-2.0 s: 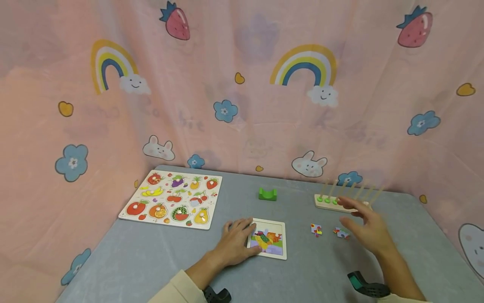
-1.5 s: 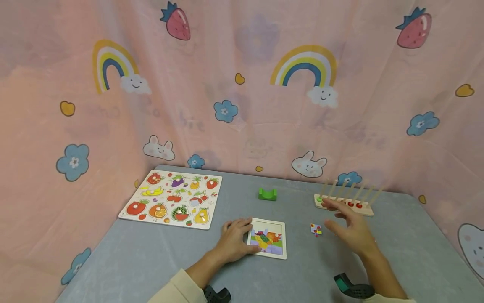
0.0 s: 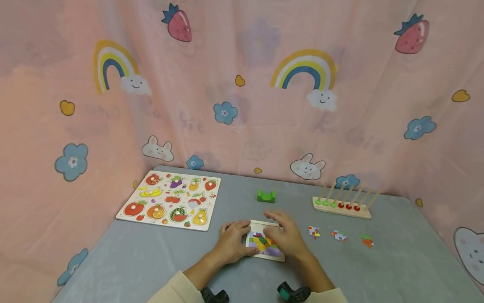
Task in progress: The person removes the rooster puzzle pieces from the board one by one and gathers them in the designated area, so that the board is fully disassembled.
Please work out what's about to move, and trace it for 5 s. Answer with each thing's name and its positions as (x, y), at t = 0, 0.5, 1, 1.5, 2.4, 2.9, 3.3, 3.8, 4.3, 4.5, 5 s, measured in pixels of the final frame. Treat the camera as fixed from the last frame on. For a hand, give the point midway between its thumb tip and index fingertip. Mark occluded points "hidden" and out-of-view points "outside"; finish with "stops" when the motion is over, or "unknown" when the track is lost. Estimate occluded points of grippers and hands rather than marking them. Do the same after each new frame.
rooster tail puzzle piece, purple and green: (256, 237) (256, 237) (256, 237) (255, 235) (254, 234) (264, 228) (277, 227) (294, 229) (312, 234) (315, 236) (320, 245)
right hand: (271, 220) (265, 231) (268, 234) (268, 234) (264, 233) (271, 227) (285, 225) (300, 228) (318, 233) (320, 235) (326, 243)

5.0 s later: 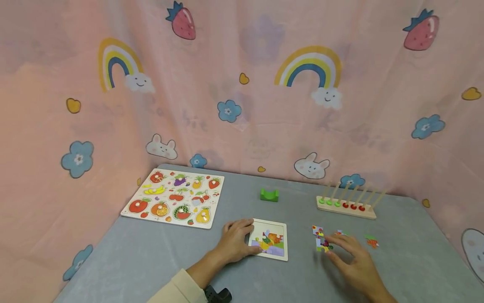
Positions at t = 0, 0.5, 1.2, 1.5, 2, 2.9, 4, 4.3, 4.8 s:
right hand: (330, 243) (328, 248) (327, 249) (327, 249) (326, 250) (312, 222) (275, 223) (274, 228) (272, 235)

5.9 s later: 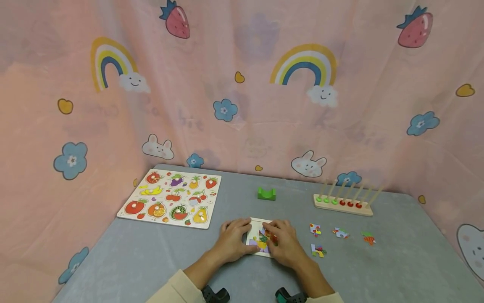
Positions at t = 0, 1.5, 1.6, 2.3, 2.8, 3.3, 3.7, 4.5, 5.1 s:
rooster body puzzle piece, multicolored: (264, 236) (298, 226) (304, 226) (330, 234) (341, 240) (345, 248) (345, 251) (345, 255) (344, 257)
right hand: (271, 231) (307, 223) (313, 223) (338, 231) (349, 236) (351, 243) (350, 246) (351, 251) (342, 230)

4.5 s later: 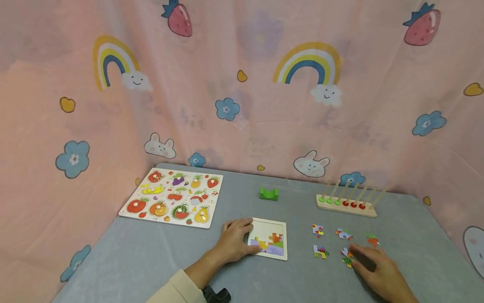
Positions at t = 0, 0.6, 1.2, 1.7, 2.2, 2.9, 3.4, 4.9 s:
right hand: (354, 253) (345, 231) (322, 221) (306, 216) (294, 219) (286, 229) (281, 234) (282, 236)

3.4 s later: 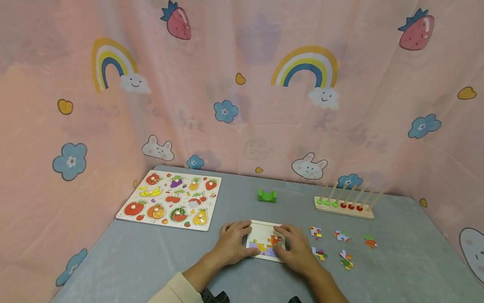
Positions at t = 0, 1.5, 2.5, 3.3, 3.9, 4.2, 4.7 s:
orange rooster chest puzzle piece: (275, 240) (275, 240) (277, 232) (295, 232) (317, 233) (326, 235) (343, 236)
right hand: (280, 236) (280, 238) (286, 230) (305, 231) (327, 233) (337, 234) (353, 236)

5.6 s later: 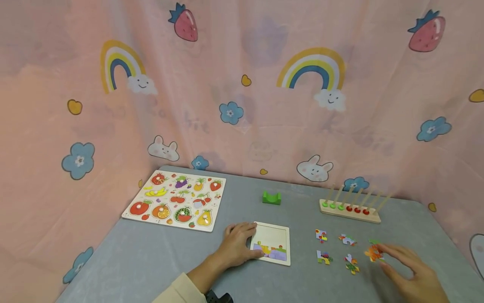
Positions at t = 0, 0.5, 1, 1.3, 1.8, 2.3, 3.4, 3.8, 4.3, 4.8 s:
orange rooster chest puzzle piece: (374, 253) (379, 265) (379, 268) stops
right hand: (380, 250) (385, 260) (384, 264) (387, 264) (392, 259) (384, 243) (326, 223) (308, 222) (289, 227) (278, 231)

